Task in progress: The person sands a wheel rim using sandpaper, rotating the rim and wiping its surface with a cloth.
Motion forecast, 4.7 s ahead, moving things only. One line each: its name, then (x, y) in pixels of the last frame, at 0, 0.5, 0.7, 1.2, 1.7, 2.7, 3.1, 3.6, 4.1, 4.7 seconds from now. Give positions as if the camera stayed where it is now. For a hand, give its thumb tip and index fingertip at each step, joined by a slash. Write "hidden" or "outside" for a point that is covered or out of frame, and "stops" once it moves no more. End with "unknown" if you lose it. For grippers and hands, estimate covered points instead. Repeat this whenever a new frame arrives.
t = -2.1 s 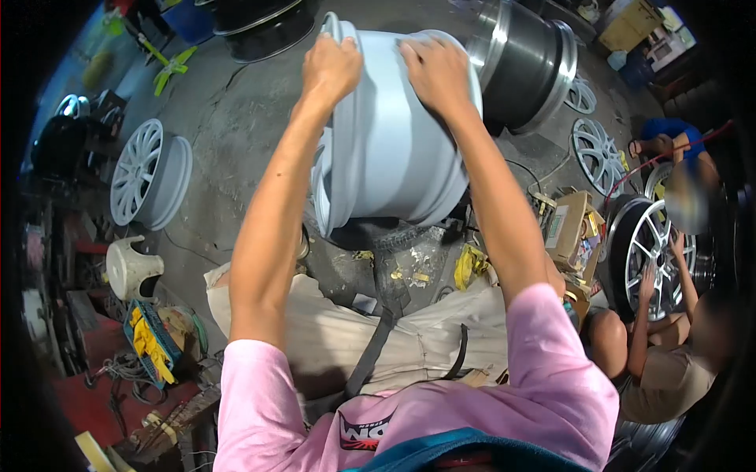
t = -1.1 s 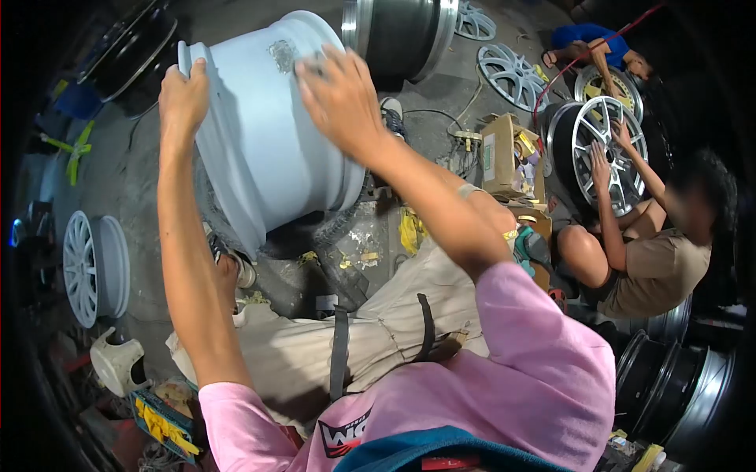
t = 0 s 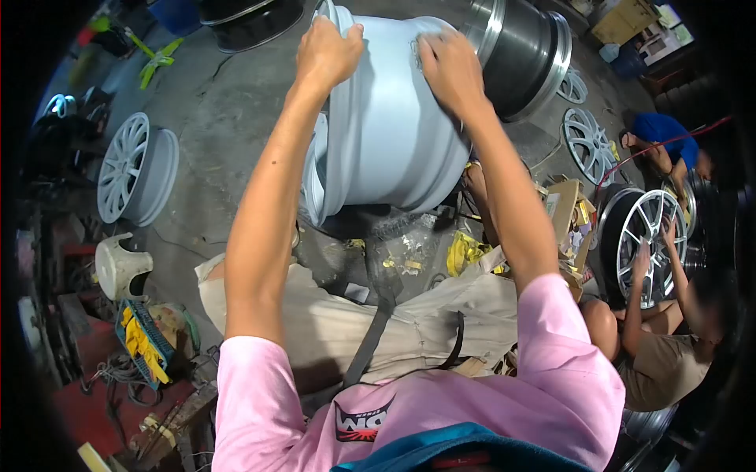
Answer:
grey sandpaper piece with yellow backing: (430, 42) (424, 49) (422, 37) (415, 36) (494, 170) (464, 202) (452, 176) (462, 114) (430, 58) (407, 31)
left hand: (359, 28)/(328, 29) (368, 30)/(328, 31) (363, 30)/(324, 30) (367, 28)/(324, 29) (442, 100)/(429, 56) (457, 206)/(441, 191) (438, 184)/(426, 194) (388, 86)/(373, 105) (345, 22)/(325, 26) (329, 10)/(319, 17)
right hand: (422, 48)/(423, 43) (423, 65)/(421, 55) (418, 40)/(422, 41) (409, 40)/(406, 35) (514, 171)/(498, 166) (475, 205)/(477, 214) (454, 198)/(455, 183) (449, 133)/(460, 137) (420, 71)/(420, 60) (403, 35)/(401, 32)

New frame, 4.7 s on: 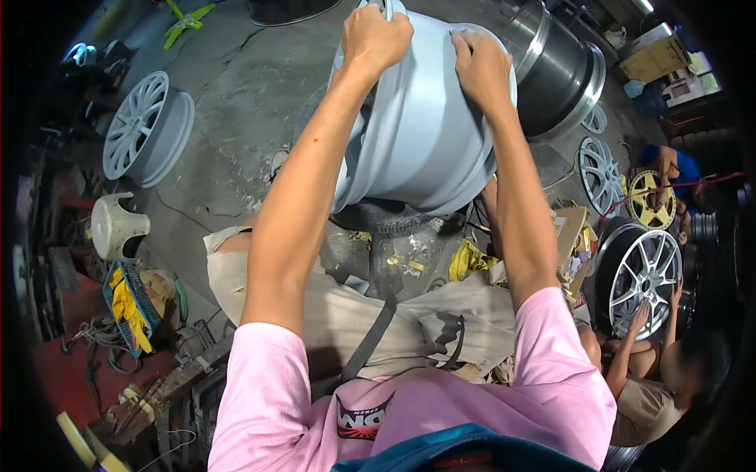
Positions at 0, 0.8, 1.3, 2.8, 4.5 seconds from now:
light grey primed wheel rim: (421, 113) (422, 116) (422, 115) (421, 114) (413, 159)
grey sandpaper piece with yellow backing: (463, 38) (471, 41) (471, 43) (491, 52) (561, 265)
left hand: (395, 0)/(379, 5) outside/(379, 4) (401, 9)/(381, 8) (400, 16)/(379, 13) (463, 51)/(458, 22)
right hand: (459, 41)/(456, 37) (469, 41)/(466, 33) (467, 44)/(464, 40) (490, 52)/(486, 50) (572, 266)/(565, 266)

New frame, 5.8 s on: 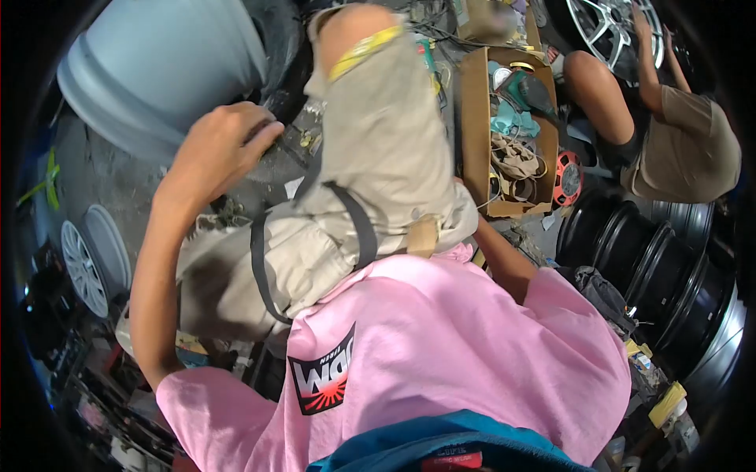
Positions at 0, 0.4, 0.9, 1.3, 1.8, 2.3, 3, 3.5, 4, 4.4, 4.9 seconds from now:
small black pad: hidden hidden (297, 176) (294, 181) (334, 211) (309, 143) (277, 185) (284, 206) (294, 193) hidden hidden
left hand: (274, 129)/(268, 119) (320, 235)/(300, 250) (295, 183)/(292, 182) (298, 189)/(285, 189) (339, 229)/(338, 229) (319, 150)/(303, 138) (288, 184)/(281, 184) (282, 220)/(278, 220) (292, 204)/(285, 199) (261, 174)/(253, 169) (158, 166)/(157, 163)
right hand: (435, 148)/(436, 153) (423, 117)/(427, 123) unknown

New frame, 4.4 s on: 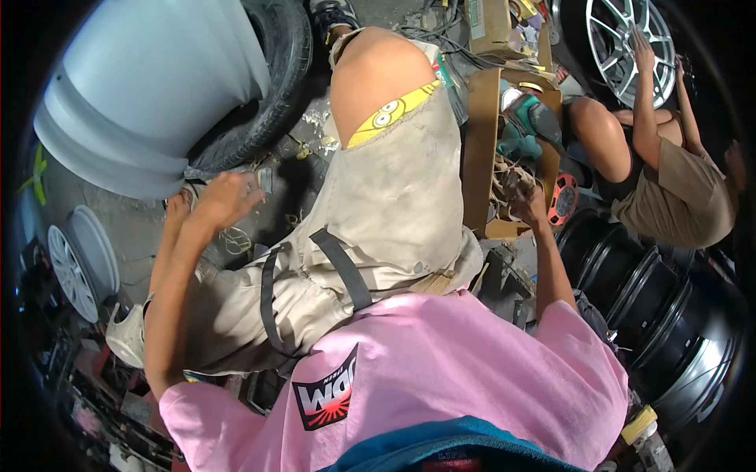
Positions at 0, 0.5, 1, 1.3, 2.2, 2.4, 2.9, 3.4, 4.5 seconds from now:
peach cloth rag: hidden hidden hidden hidden (283, 392) (291, 394) (300, 390) (300, 390) hidden
left hand: (261, 200)/(251, 192) (157, 228)/(154, 219) (118, 303)/(130, 302) (163, 295)/(172, 304) (243, 333)/(254, 337) (278, 341)/(290, 347) (296, 331)/(306, 337) (266, 293)/(271, 297) unknown
right hand: (512, 189)/(513, 191) (498, 145)/(505, 151) outside unknown

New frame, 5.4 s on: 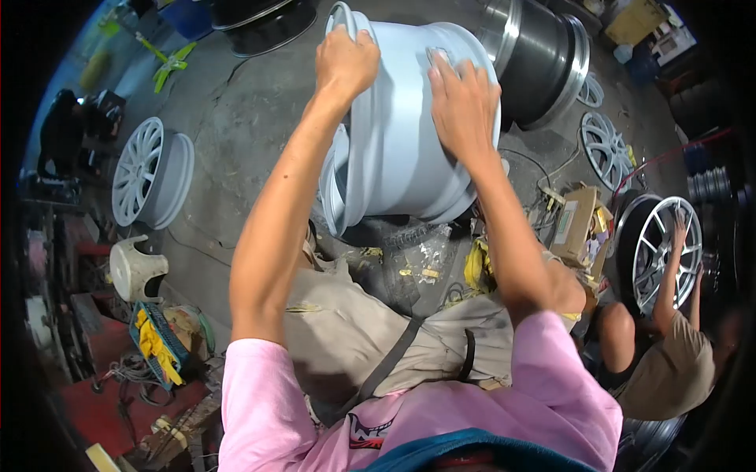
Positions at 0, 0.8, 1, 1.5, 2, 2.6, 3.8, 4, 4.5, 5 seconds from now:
whitish folded sandpaper: (439, 59) (425, 41) (437, 75) (436, 48) (438, 48) (459, 83) (451, 70) (435, 51) (449, 75) (515, 146)
left hand: (367, 32)/(352, 39) (361, 30)/(346, 38) (361, 35)/(348, 41) (366, 32)/(350, 39) (358, 31)/(343, 36) (377, 33)/(356, 36) (368, 43)/(366, 36) (355, 29)/(352, 17) (363, 29)/(354, 11) (459, 74)/(433, 44)
right hand: (433, 77)/(437, 60) (428, 56)/(430, 44) (433, 98)/(436, 79) (438, 65)/(441, 48) (439, 64)/(443, 49) (458, 99)/(464, 82) (453, 87)/(453, 67) (435, 68)/(434, 50) (452, 97)/(447, 83) (529, 151)/(501, 160)

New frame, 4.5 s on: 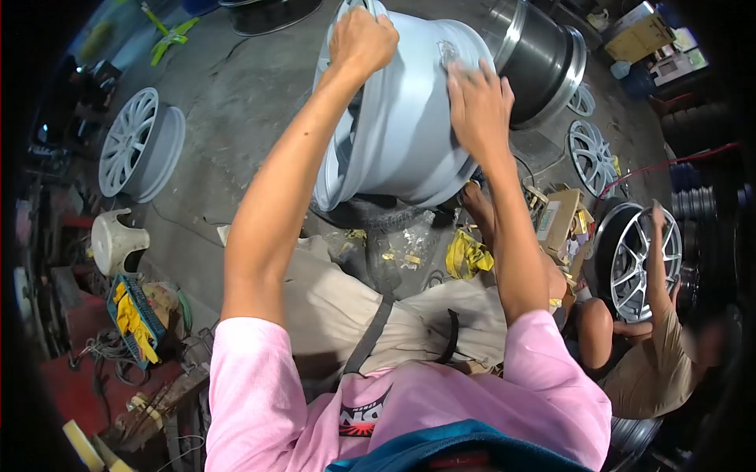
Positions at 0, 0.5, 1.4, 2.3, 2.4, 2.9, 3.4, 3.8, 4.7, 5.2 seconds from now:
whitish folded sandpaper: (454, 65) (509, 135) (460, 63) (448, 47) (456, 75) (450, 49) (445, 46) (447, 47) (446, 65) (441, 46)
left hand: (380, 14)/outside (462, 65)/(441, 37) outside (370, 8)/(362, 3) (373, 12)/(361, 6) (383, 16)/(375, 13) (374, 13)/(366, 12) (377, 11)/(367, 10) (383, 12)/(375, 13) (382, 14)/(375, 14)
right hand: (455, 84)/(451, 72) (521, 140)/(493, 147) (455, 76)/(457, 61) (447, 60)/(449, 51) (447, 81)/(448, 71) (454, 54)/(456, 50) (447, 53)/(448, 45) (450, 58)/(451, 49) (443, 73)/(441, 65) (444, 57)/(438, 45)

